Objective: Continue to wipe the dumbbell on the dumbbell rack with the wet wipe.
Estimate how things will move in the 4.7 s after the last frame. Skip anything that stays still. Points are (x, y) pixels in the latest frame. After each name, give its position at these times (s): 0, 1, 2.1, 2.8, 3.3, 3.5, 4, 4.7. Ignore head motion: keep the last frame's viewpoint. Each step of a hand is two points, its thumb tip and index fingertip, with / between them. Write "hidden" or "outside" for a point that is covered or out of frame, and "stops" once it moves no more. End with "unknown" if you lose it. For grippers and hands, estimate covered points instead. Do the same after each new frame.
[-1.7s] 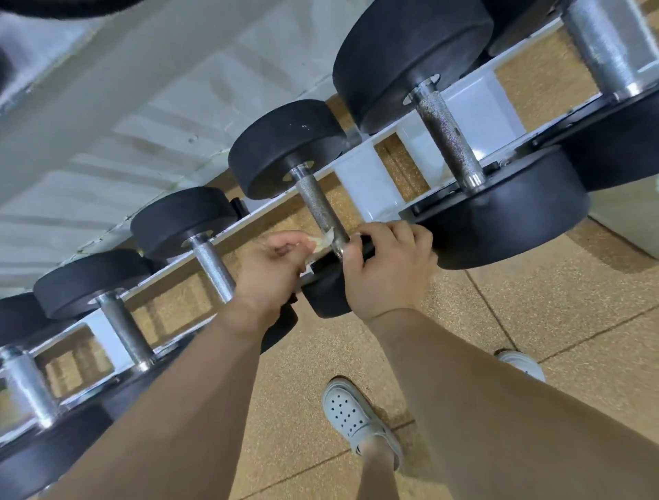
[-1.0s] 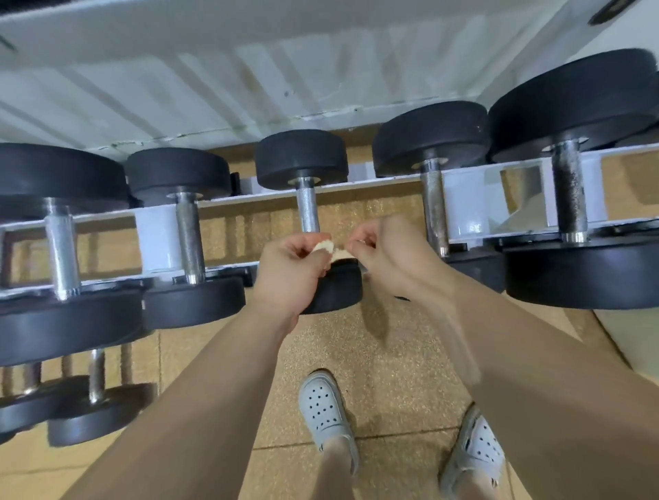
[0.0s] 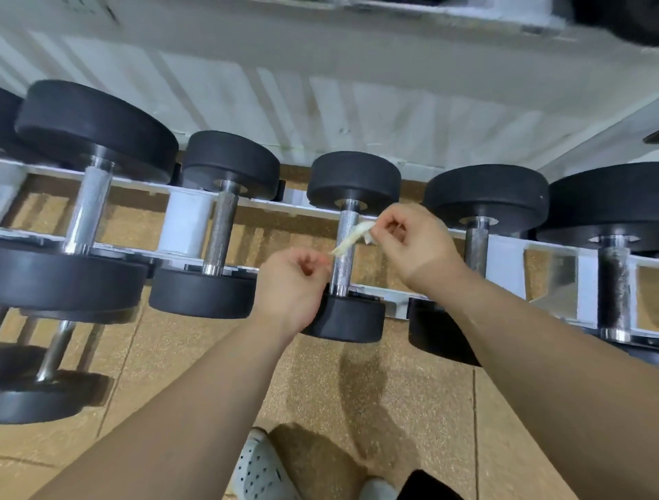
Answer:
small white wet wipe: (355, 235) (338, 230) (343, 241) (336, 252) (336, 242) (332, 247) (332, 232) (326, 260)
left hand: (327, 263)/(333, 264) (319, 280)/(318, 285) (318, 280)/(316, 283) (317, 269)/(318, 281) (321, 271)/(319, 284) (322, 272)/(319, 284) (312, 273)/(318, 284) (308, 273)/(320, 282)
right hand: (374, 229)/(376, 236) (351, 234)/(349, 233) (343, 243)/(332, 234) (338, 262)/(331, 257) (333, 250)/(333, 244) (333, 258)/(334, 259) (332, 237)/(330, 239) (331, 266)/(330, 272)

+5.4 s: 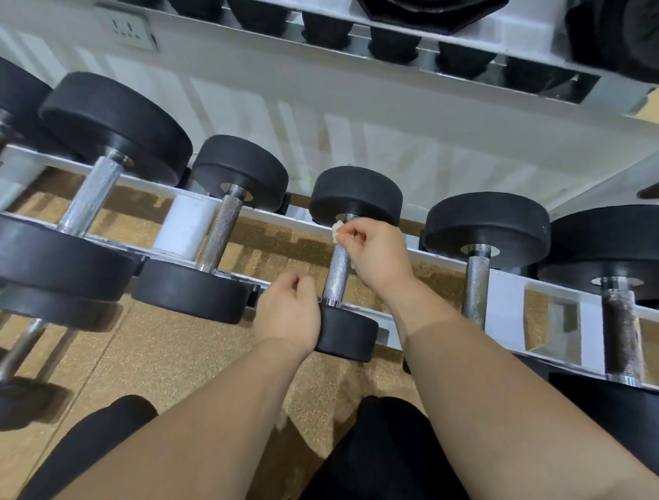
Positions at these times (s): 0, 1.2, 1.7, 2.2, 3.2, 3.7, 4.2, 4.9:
small white wet wipe: (337, 230) (346, 263) (347, 260) (350, 268) (334, 251) (329, 263) (325, 268) (329, 252)
left hand: (301, 278)/(315, 282) (310, 285)/(312, 292) (312, 286)/(312, 292) (313, 282)/(309, 294) (303, 280)/(313, 279) (302, 297)/(292, 294) (288, 284)/(299, 281) (303, 289)/(307, 286)
right hand: (338, 234)/(335, 235) (348, 252)/(347, 252) (347, 247)/(349, 248) (352, 264)/(350, 269) (334, 250)/(333, 252) (328, 263)/(331, 263) (324, 266)/(331, 266) (329, 253)/(330, 252)

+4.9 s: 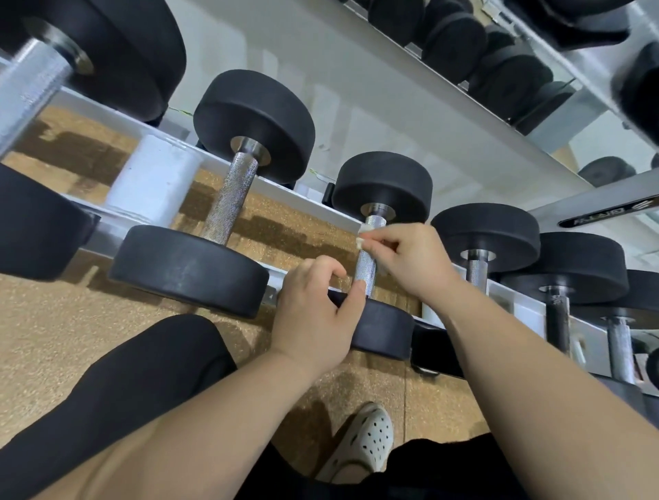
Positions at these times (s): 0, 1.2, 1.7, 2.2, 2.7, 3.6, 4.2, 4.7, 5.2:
small white wet wipe: (360, 242) (362, 258) (380, 249) (375, 234) (357, 257) (239, 183) (235, 176) (226, 182) (220, 193)
left hand: (357, 283)/(345, 279) (355, 282)/(339, 273) (352, 282)/(341, 281) (350, 278)/(335, 285) (341, 264)/(318, 267) (186, 183)/(188, 208) (171, 169)/(171, 210) (170, 169)/(173, 208) (167, 175)/(173, 209)
right hand: (362, 244)/(359, 241) (365, 257)/(361, 255) (379, 242)/(380, 243) (376, 229)/(378, 233) (359, 247)/(372, 255) (246, 165)/(234, 159) (240, 164)/(227, 155) (235, 179)/(220, 170) (225, 186)/(226, 182)

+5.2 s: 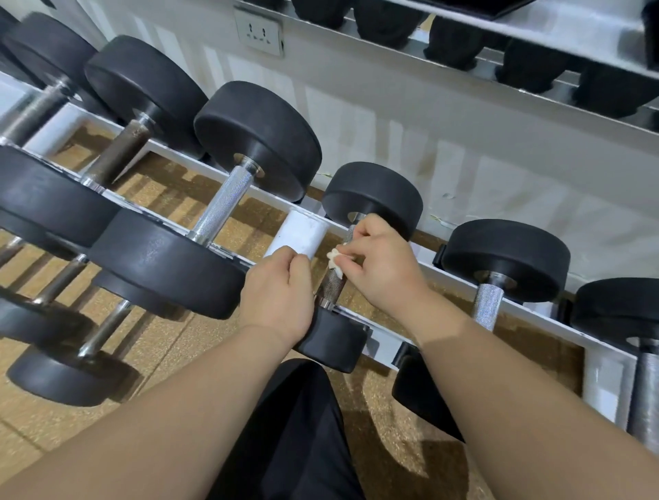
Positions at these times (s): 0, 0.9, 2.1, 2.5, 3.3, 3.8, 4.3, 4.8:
small white wet wipe: (335, 260) (326, 270) (346, 236) (350, 238) (333, 252) (322, 279) (340, 237) (344, 252)
left hand: (295, 255)/(298, 276) (300, 259)/(297, 283) (297, 233)/(309, 273) (286, 232)/(294, 263) (278, 282)/(291, 264) (280, 285)/(300, 271) (278, 283)/(300, 269) (291, 277)/(307, 273)
right hand: (339, 255)/(340, 250) (335, 260)/(327, 255) (347, 228)/(344, 223) (353, 232)/(347, 227) (332, 248)/(326, 245) (321, 275)/(313, 274) (342, 230)/(340, 237) (353, 252)/(340, 250)

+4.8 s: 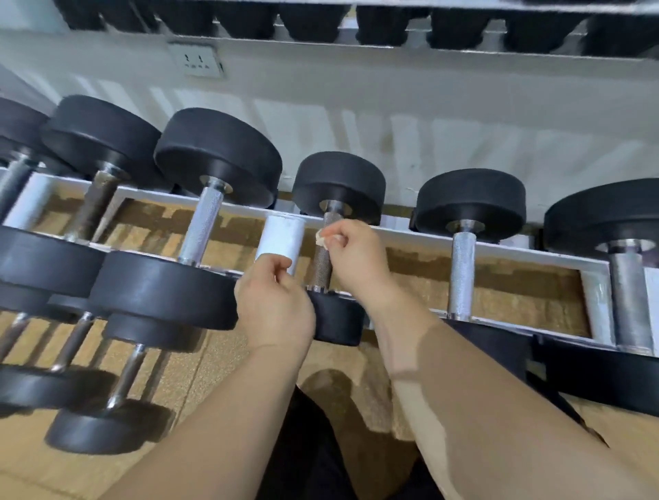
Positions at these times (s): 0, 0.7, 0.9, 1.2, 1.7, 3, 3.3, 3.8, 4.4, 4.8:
small white wet wipe: (322, 239) (321, 251) (330, 221) (320, 245) (335, 217) (320, 267) (326, 225) (293, 209) (216, 172) (159, 232)
left hand: (278, 274)/(292, 266) (292, 263)/(295, 260) (294, 263)/(298, 261) (298, 263)/(304, 271) (304, 262)/(306, 274) (300, 252)/(299, 283) (302, 243)/(297, 280) (306, 236)/(297, 281) (132, 234)/(114, 267) (85, 214)/(78, 223)
right hand: (330, 237)/(318, 238) (326, 248)/(322, 247) (338, 219)/(333, 218) (325, 240)/(325, 242) (328, 219)/(334, 235) (320, 262)/(321, 281) (328, 218)/(334, 226) (329, 275)/(335, 277) (214, 163)/(219, 178) (172, 222)/(156, 227)

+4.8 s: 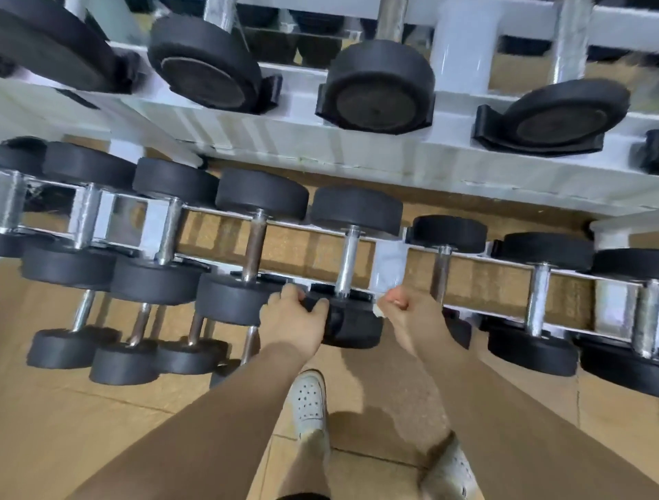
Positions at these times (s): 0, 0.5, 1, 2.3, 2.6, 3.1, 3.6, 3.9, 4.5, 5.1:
small white wet wipe: (378, 309) (359, 273) (346, 259) (342, 272) (343, 251) (341, 273) (338, 269) (334, 282) (338, 260) (334, 272)
left hand: (322, 295)/(305, 295) (339, 286)/(329, 296) (338, 287)/(330, 296) (336, 288)/(332, 296) (336, 288)/(332, 296) (334, 289)/(329, 296) (331, 288)/(324, 299) (330, 288)/(325, 298) (320, 295)/(317, 303) (328, 315)/(307, 289)
right hand: (380, 299)/(380, 309) (363, 265)/(365, 268) (344, 269)/(342, 264) (346, 272)/(355, 277) (358, 257)/(364, 263) (343, 279)/(346, 280) (350, 283)/(337, 271) (343, 298)/(336, 285) (347, 259)/(336, 254) (338, 268)/(336, 270)

